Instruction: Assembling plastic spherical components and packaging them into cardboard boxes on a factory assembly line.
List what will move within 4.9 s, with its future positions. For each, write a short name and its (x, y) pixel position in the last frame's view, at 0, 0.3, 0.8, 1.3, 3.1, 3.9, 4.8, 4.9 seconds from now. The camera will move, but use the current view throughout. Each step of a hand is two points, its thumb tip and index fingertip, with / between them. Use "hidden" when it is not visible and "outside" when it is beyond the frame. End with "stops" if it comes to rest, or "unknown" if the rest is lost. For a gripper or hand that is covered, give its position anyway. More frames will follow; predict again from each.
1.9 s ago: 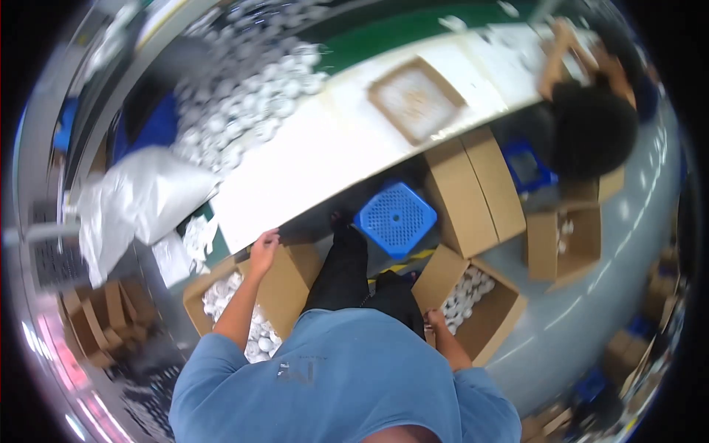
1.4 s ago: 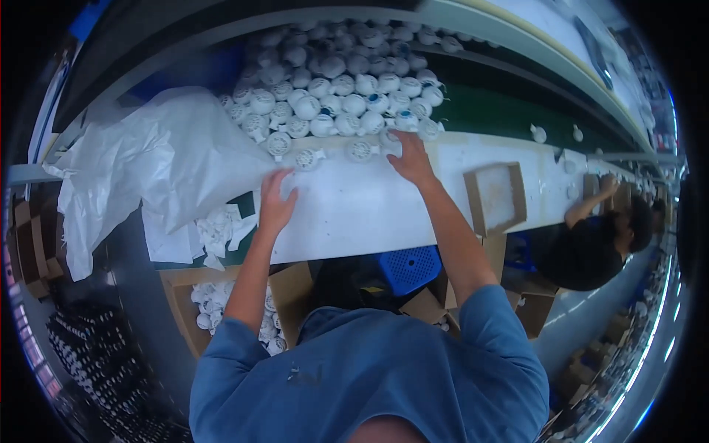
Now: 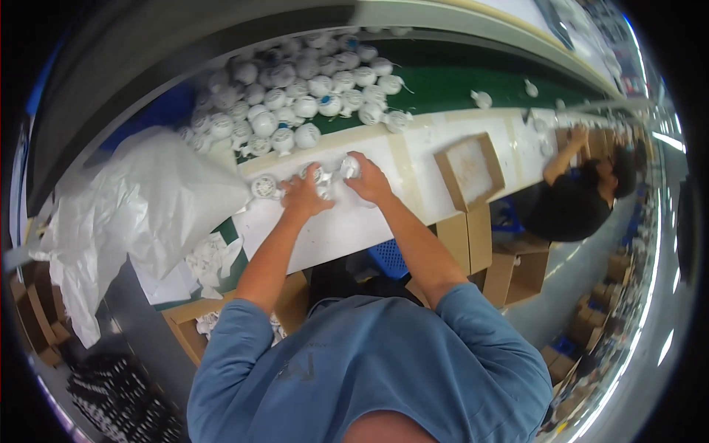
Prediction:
small bunch of white plastic spheres: (349, 168) (424, 270) (409, 348) (404, 326) hidden hidden hidden hidden
bunch of white plastic spheres: (314, 179) (311, 212) (370, 236) (442, 317) hidden hidden hidden hidden
pile of white plastic spheres: (294, 105) (294, 105) (294, 105) (294, 105) (294, 105) (301, 145) (291, 180) (295, 183)
left hand: (331, 207)/(316, 168) (318, 235)/(309, 196) (384, 224)/(359, 204) (453, 310)/(444, 311) (291, 246)/(274, 235) (329, 193)/(317, 179) (317, 234)/(306, 218) (316, 237)/(304, 221)
right hand: (352, 186)/(357, 160) (412, 266)/(425, 248) (412, 339)/(419, 341) (394, 330)/(397, 330) (355, 109)/(356, 96) (289, 115)/(282, 95) (284, 164)/(275, 149) (311, 155)/(302, 144)

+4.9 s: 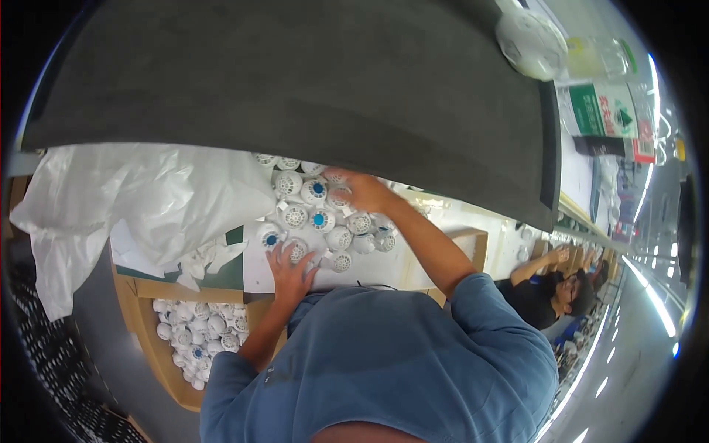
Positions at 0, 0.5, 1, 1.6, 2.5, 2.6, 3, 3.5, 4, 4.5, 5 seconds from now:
blue plastic stool: (365, 294) (365, 294) (365, 294) (365, 294) (368, 272) (372, 278) (373, 291) (355, 286) (378, 282) (357, 283) hidden
pile of white plastic spheres: (321, 213) (325, 212) (334, 222) (343, 220) stops
white plastic sphere: (269, 236) (269, 236) (269, 236) hidden hidden hidden hidden hidden hidden (367, 333) (291, 265)
left hand: (316, 269)/(313, 251) (328, 272)/(331, 255) (330, 279)/(332, 261) (280, 288)/(272, 275) (320, 275)/(319, 269) (318, 263)/(319, 255) (284, 229)/(281, 222) (281, 222)/(279, 219) (284, 227)/(282, 223) (340, 328)/(340, 323) (282, 269)/(278, 261)
right hand: (345, 193)/(340, 177) (370, 197)/(378, 181) (400, 241)/(408, 228) (350, 268)/(367, 253) (366, 282)/(369, 278) (371, 286)/(373, 282) (377, 303)/(380, 298) (372, 311)/(380, 299) (372, 291)/(383, 282) (357, 257)/(362, 245) (356, 266)/(360, 254)

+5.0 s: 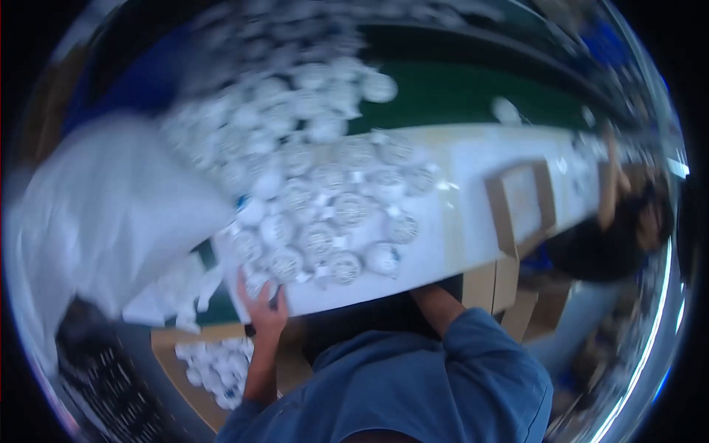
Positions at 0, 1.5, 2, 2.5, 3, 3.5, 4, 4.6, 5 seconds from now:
closed cardboard box: (490, 288) (490, 288) (490, 288) (490, 288) (490, 288) (490, 288) (490, 288) (503, 271) (502, 258)
left hand: (280, 287)/(269, 280) (366, 273)/(366, 262) (332, 345)/(337, 324) (298, 395)/(289, 381) (337, 334)/(346, 323) (377, 285)/(378, 281) (378, 274)/(382, 270) (372, 265)/(374, 260) (366, 261)/(367, 257)
right hand: (394, 253)/(394, 237) (398, 239)/(396, 231) (368, 246)/(362, 243) (439, 237)/(433, 232) (428, 299)/(429, 293) (421, 340)/(433, 344) (417, 340)/(420, 343) (461, 294)/(451, 294) (475, 299)/(469, 296)

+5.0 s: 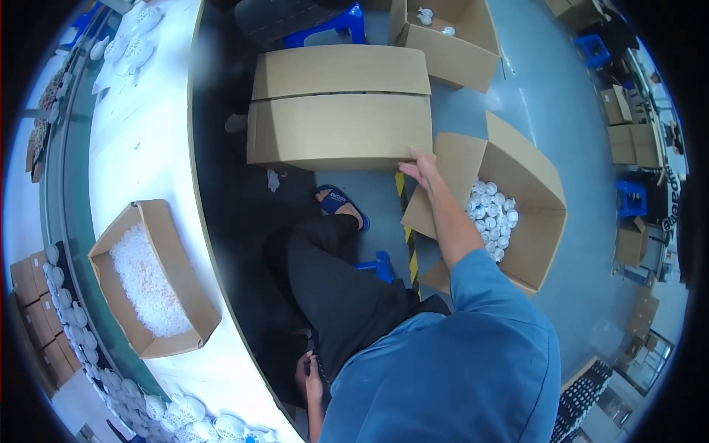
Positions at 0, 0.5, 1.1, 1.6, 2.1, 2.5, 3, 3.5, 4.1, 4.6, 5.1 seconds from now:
open cardboard box of white spheres: (496, 210) (502, 213) (511, 221) (514, 218) (511, 217) (467, 231) stops
left hand: (311, 360)/(310, 353) (310, 356)/(308, 349) (283, 320)/(277, 315) (289, 317)/(284, 311) (303, 319)/(298, 315) (305, 323)/(301, 315) (307, 321)/(304, 313) (305, 327)/(302, 320) (313, 316)/(309, 308) (311, 315)/(308, 307) (311, 321)/(306, 315)
right hand: (411, 146)/(409, 150) (455, 183)/(474, 170) (442, 207)/(445, 211) (443, 207)/(447, 209) (446, 205)/(452, 210) (447, 162)/(452, 146) (405, 131)/(399, 120) (354, 51)/(347, 38) (381, 269)/(380, 266) (407, 25)/(408, 36) outside/(389, 1)

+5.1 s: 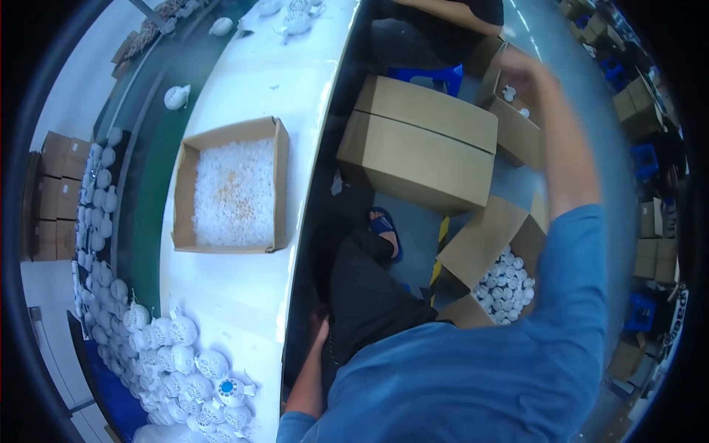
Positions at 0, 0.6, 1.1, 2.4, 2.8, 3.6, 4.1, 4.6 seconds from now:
left hand: (326, 312)/(324, 306) (341, 327)/(343, 319) (270, 436)/(265, 428) (246, 438)/(234, 434) (245, 440)/(235, 435) outside/(233, 439) stops
right hand: (495, 65)/(499, 70) (429, 281)/(429, 282) (335, 195)/(326, 181) (256, 318)/(243, 323) (261, 341)/(253, 343) (262, 329)/(248, 334) (263, 332)/(250, 335) unknown

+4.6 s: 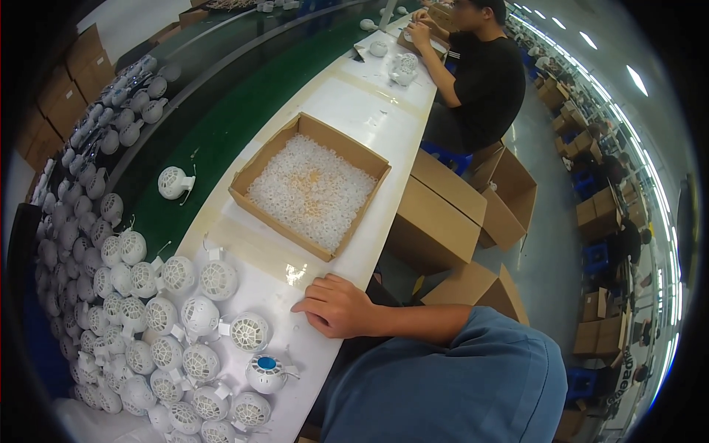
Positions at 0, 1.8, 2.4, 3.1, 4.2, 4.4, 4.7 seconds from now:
open cardboard box of white spheres: (479, 297) (479, 297) (479, 297) (479, 297) (479, 297) (490, 317) (488, 315)

